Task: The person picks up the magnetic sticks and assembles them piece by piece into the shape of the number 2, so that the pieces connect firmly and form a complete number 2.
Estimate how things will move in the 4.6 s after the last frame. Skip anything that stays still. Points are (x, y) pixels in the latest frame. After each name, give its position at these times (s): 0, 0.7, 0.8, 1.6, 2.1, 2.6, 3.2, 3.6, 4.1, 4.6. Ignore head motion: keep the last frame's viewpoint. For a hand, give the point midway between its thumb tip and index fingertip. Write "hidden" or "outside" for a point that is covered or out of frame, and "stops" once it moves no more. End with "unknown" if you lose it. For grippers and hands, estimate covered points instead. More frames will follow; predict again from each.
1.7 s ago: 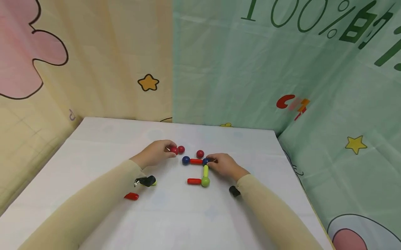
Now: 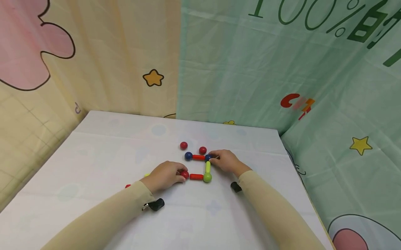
yellow-green magnetic stick: (147, 176) (147, 176) (147, 176) (147, 176) (147, 176) (147, 176) (151, 177) (153, 177) (170, 181) (181, 182)
left hand: (185, 178) (187, 178) (187, 178) (187, 178) (180, 174) (147, 177) (149, 180) (155, 179) (169, 185) (180, 188)

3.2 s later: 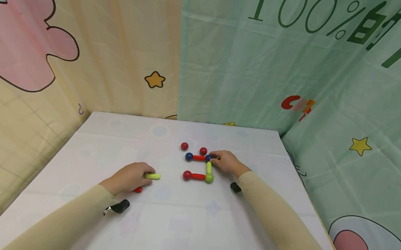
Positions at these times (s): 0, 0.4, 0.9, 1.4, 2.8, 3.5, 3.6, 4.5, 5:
yellow-green magnetic stick: (153, 176) (155, 176) (171, 181) (181, 182) (187, 185) stops
left hand: (151, 180) (156, 179) (170, 185) (181, 188) (186, 183) (179, 170) (177, 164) (183, 146) (184, 147)

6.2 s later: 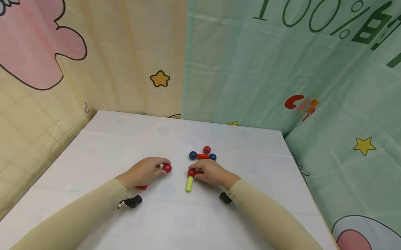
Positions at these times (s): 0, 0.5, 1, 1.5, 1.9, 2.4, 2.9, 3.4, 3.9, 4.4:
red magnetic ball: (167, 168) (176, 186) (184, 194) (187, 194) (189, 194) stops
red magnetic stick: (142, 187) (142, 187) (142, 187) (142, 187) (142, 187) (142, 187) (142, 187) (141, 186) (141, 184) (154, 181)
left hand: (166, 169) (175, 188) (184, 197) (186, 197) (189, 196) (190, 197) (189, 196) (151, 182) (140, 188) (152, 184)
right hand: (189, 175) (189, 174) (190, 173) (189, 173) (189, 173) (190, 173) (209, 154) stops

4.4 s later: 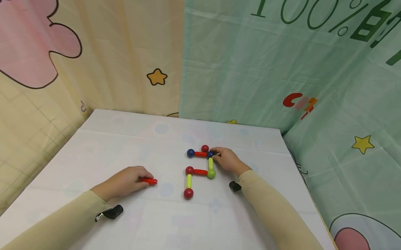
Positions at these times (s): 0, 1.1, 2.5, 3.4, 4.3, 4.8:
red magnetic stick: (150, 181) (200, 191) (199, 195) (199, 190) (202, 182) (202, 182)
red magnetic ball: (205, 148) (205, 148) (205, 148) (212, 144) (213, 182) (212, 183)
left hand: (149, 184) (198, 195) (197, 199) (197, 195) (200, 184) (198, 185)
right hand: (209, 154) (210, 154) (209, 152) (210, 144) (211, 185) (210, 186)

